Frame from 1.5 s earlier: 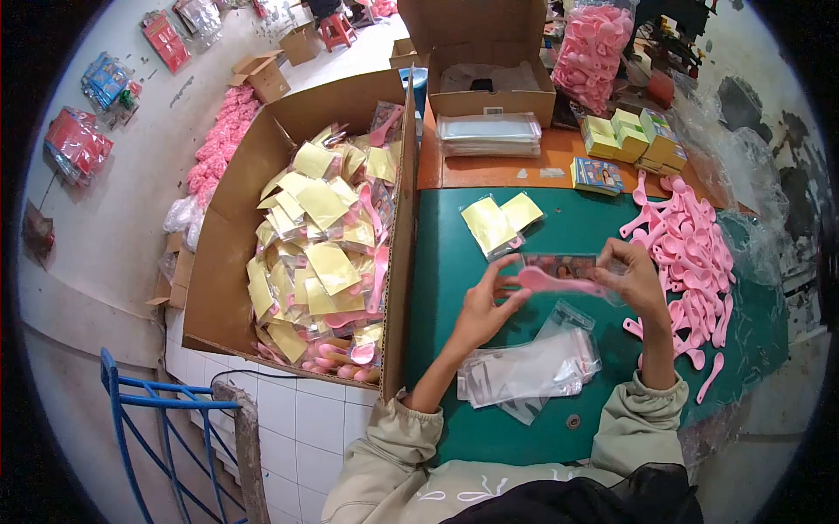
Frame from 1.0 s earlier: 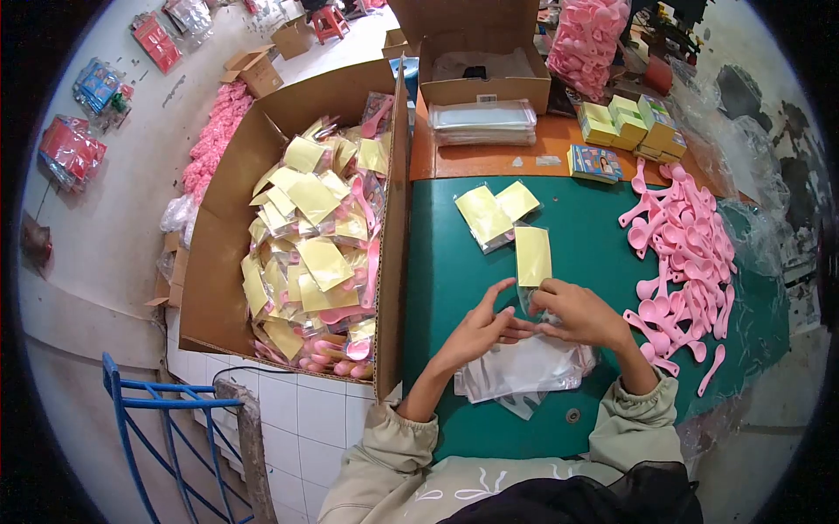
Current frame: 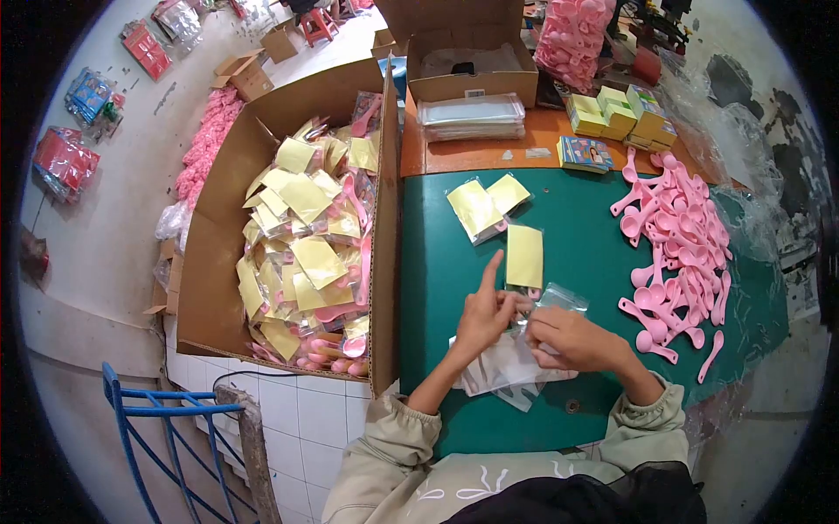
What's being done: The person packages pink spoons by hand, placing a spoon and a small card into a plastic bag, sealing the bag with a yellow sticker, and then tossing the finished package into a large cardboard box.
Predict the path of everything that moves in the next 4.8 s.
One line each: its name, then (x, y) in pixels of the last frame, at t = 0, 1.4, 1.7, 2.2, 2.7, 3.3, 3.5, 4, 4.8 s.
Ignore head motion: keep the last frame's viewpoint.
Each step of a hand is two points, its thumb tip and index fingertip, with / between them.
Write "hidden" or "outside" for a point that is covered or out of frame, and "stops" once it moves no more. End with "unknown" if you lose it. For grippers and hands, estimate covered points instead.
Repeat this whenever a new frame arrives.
clear packet with pink spoon and yellow-backed card: (524, 262) (522, 266) (526, 265) (523, 254) (522, 256) (521, 257) (520, 257) (519, 257) (478, 197)
left hand: (515, 295)/(500, 253) (508, 296)/(507, 267) (521, 306)/(532, 287) (514, 303)/(520, 270) (501, 296)/(505, 278) (516, 293)/(507, 288) (513, 288)/(503, 279) (512, 287)/(500, 259) (533, 315)/(529, 289)
right hand: (536, 357)/(535, 343) (599, 343)/(599, 330) (743, 269)/(748, 256) (549, 288)/(552, 274) (548, 291)/(554, 282) (544, 276)/(548, 279) (545, 273)/(551, 272) (548, 275)/(544, 253) (629, 215)/(623, 202)

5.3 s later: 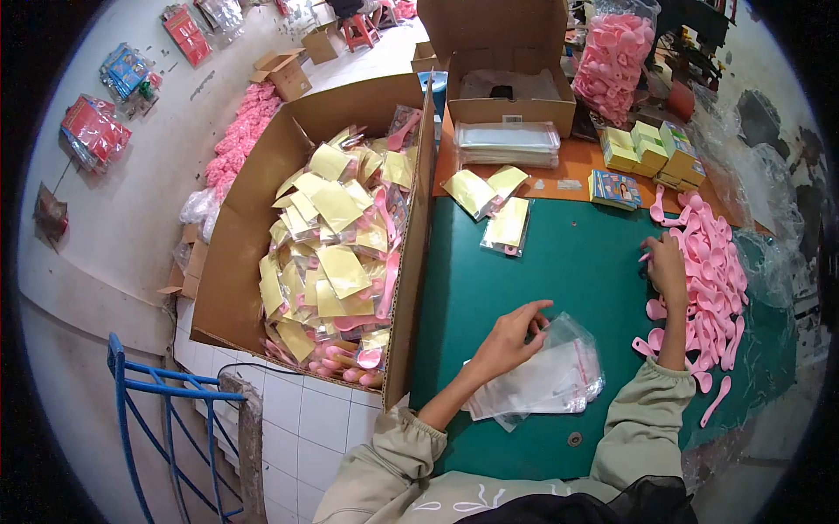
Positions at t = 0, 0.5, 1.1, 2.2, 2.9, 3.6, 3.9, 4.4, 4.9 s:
pink plastic spoon: (646, 257) (632, 244) (574, 284) (563, 291) (525, 312) (528, 324) (538, 340) (573, 342) (537, 347)
clear plastic bag: (557, 338) (556, 325) (554, 329) (553, 294) (543, 283) (551, 309) (552, 325) (578, 330) (528, 318)
picture card with yellow back: hidden hidden hidden (615, 185) (611, 206) (592, 286) (566, 316) (579, 322) (528, 310)
left hand: (543, 337)/(552, 304) (543, 330)/(546, 295) (544, 312)/(543, 300) (548, 273)/(559, 288) (536, 261)/(549, 276) (549, 283)/(549, 295) (565, 303)/(565, 295) (547, 338)/(545, 277) (514, 355)/(509, 322)
right hand: (653, 258)/(648, 247) (637, 224)/(635, 217) (592, 259)/(596, 248) (591, 262)/(594, 258) (625, 204)/(627, 202) (610, 283)/(611, 277) (580, 320)/(583, 302) (601, 333)/(616, 327) (549, 376)/(545, 348)

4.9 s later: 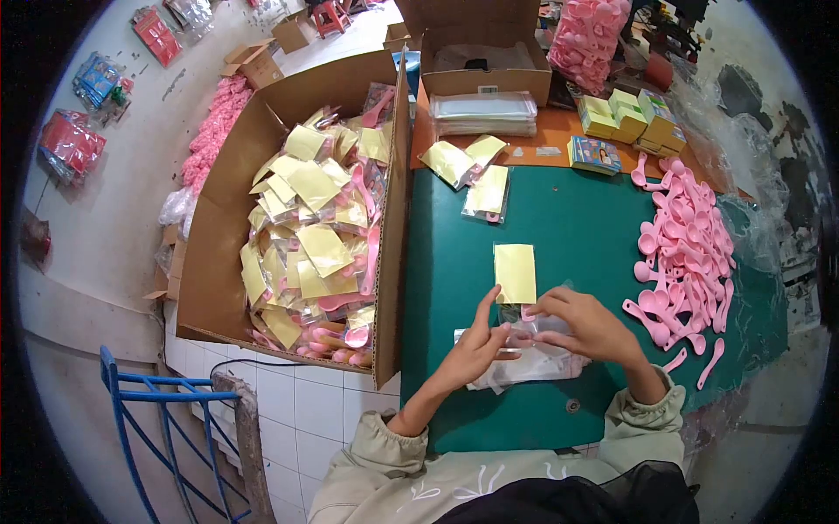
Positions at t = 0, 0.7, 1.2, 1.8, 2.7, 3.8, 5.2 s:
pink plastic spoon: (527, 312) (528, 314) (528, 315) (538, 321) (533, 328) (525, 357) (528, 211)
clear plastic bag: (515, 283) (513, 289) (517, 289) (523, 294) (515, 308) (504, 323) (506, 190)
picture card with yellow back: (515, 274) (512, 281) (519, 278) (526, 283) (514, 297) (503, 318) (504, 184)
pink plastic spoon: hidden hidden hidden hidden (606, 232) (606, 232) (585, 260)
pile of pink spoons: (688, 245) (688, 245) (688, 245) (688, 255) (682, 210) stops
left hand: (505, 321)/(497, 288) (498, 330)/(499, 295) (501, 323)/(515, 306) (516, 331)/(530, 318) (497, 346)/(508, 330) (493, 364)/(489, 340) (540, 294)/(535, 288)
right hand: (542, 341)/(536, 311) (508, 363)/(511, 350) (719, 326)/(716, 309) (666, 366)/(702, 304) (543, 348)/(543, 331) (530, 350)/(529, 323) (610, 234)/(614, 222)

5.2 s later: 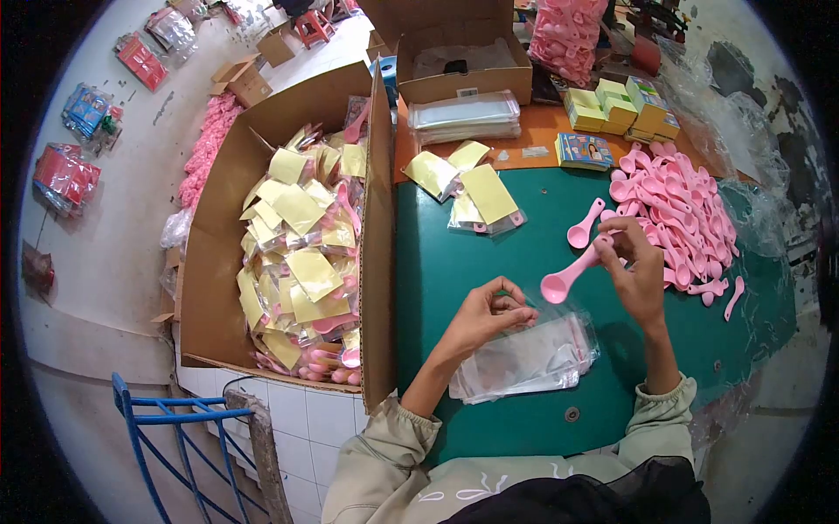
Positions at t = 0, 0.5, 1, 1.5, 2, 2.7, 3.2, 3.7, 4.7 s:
pink plastic spoon: (574, 270) (572, 265) (548, 294) (513, 320) (507, 321) (518, 344) (519, 346) (518, 341) (518, 355)
clear plastic bag: (540, 318) (538, 312) (539, 296) (522, 292) (517, 292) (531, 330) (532, 332) (533, 329) (532, 347)
picture card with yellow back: (583, 148) (583, 148) (583, 148) (582, 149) (567, 200) (575, 314) (580, 316) (578, 311) (536, 342)
left hand: (529, 309)/(523, 302) (526, 306)/(525, 285) (517, 301)/(533, 299) (493, 282)/(515, 284) (488, 280)/(511, 278) (515, 313)/(533, 311) (513, 316)/(528, 311) (517, 311)/(533, 306) (494, 353)/(484, 299)
right hand: (599, 243)/(602, 229) (605, 239)/(617, 227) (570, 272)/(586, 259) (593, 141)/(598, 143) (592, 188)/(587, 173) (606, 308)/(599, 291) (610, 311)/(609, 296) (610, 305)/(603, 294) (567, 342)/(582, 334)

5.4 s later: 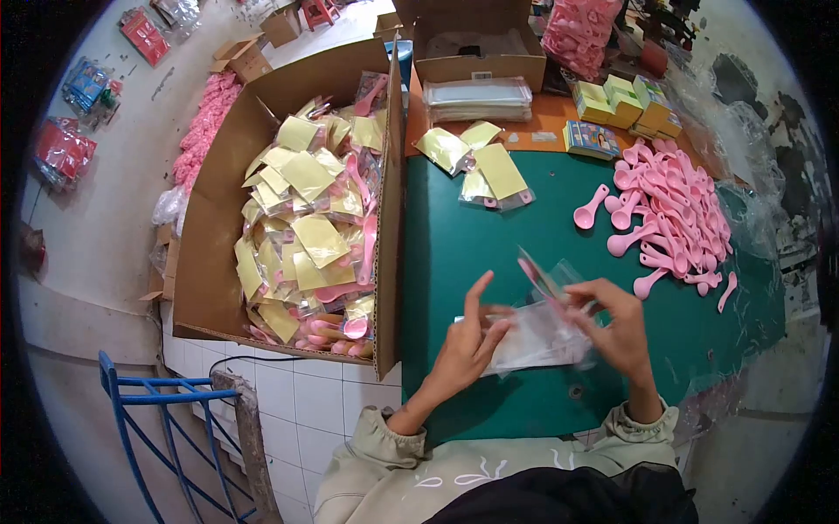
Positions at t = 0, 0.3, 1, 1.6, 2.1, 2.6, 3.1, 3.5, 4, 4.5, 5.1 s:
pink plastic spoon: (541, 284) (528, 325) (525, 336) (525, 338) (530, 353) (535, 363) (533, 363) (530, 365) (507, 213) stops
clear plastic bag: (551, 291) (512, 298) (510, 306) (509, 315) (513, 326) (515, 332) (511, 332) (509, 332) (487, 186) stops
picture card with yellow back: (545, 278) (512, 287) (510, 299) (508, 302) (511, 314) (515, 326) (510, 326) (508, 327) (486, 181) stops
pink plastic spoon: (652, 279) (652, 279) (652, 279) (652, 279) (652, 279) (652, 279) (652, 279) (652, 279) (651, 282) (621, 242) (584, 267)
left hand: (507, 319)/(489, 275) (491, 349)/(488, 315) (499, 360)/(502, 321) (497, 358)/(515, 351) (488, 367)/(502, 354) (502, 381)/(500, 372) (500, 375)/(493, 364) (498, 377)/(494, 349) (503, 256)/(492, 228) (546, 286)/(537, 275) (550, 282)/(550, 267)
right hand: (572, 317)/(572, 290) (531, 374)/(525, 349) (507, 387)/(510, 375) (724, 260)/(725, 248) (543, 367)/(543, 356) (546, 371)/(547, 364) (542, 354)/(548, 350) (539, 357)/(536, 329) (667, 284)/(660, 268) (633, 268)/(624, 248) (599, 249)/(621, 235)

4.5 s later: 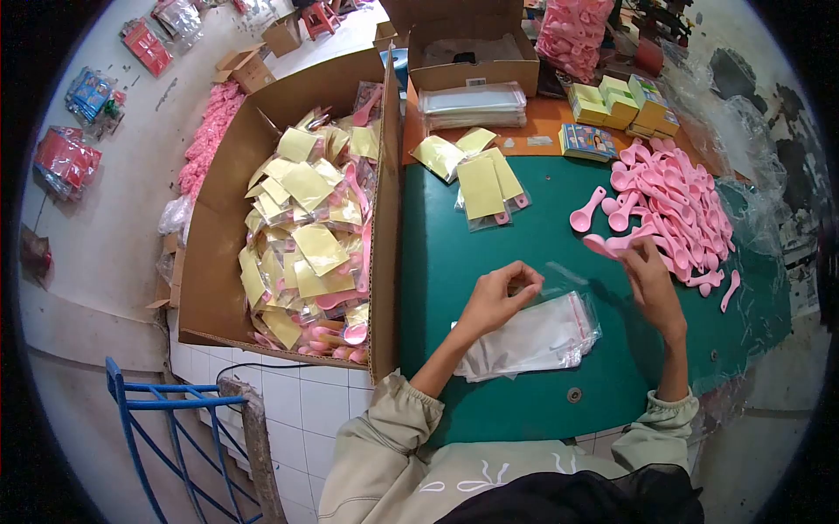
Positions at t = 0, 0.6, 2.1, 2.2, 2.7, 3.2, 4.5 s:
pink plastic spoon: (616, 244) (577, 270) (513, 306) (511, 306) (526, 315) (542, 350) (533, 344)
clear plastic bag: (551, 284) (541, 289) (527, 266) (526, 265) (540, 305) (556, 341) (514, 322)
picture card with yellow back: (589, 140) (589, 140) (590, 137) (590, 137) (583, 286) (564, 330) (515, 310)
left hand: (541, 290)/(533, 280) (543, 286)/(544, 271) (512, 259)/(532, 262) (513, 255)/(534, 259) (538, 285)/(548, 283) (544, 332)/(540, 274) (496, 385)/(498, 350)
right hand: (629, 270)/(619, 250) (592, 252)/(613, 237) (619, 137)/(623, 130) (620, 138)/(622, 127) (608, 276)/(606, 258) (570, 329)/(572, 314) (518, 399)/(518, 381)

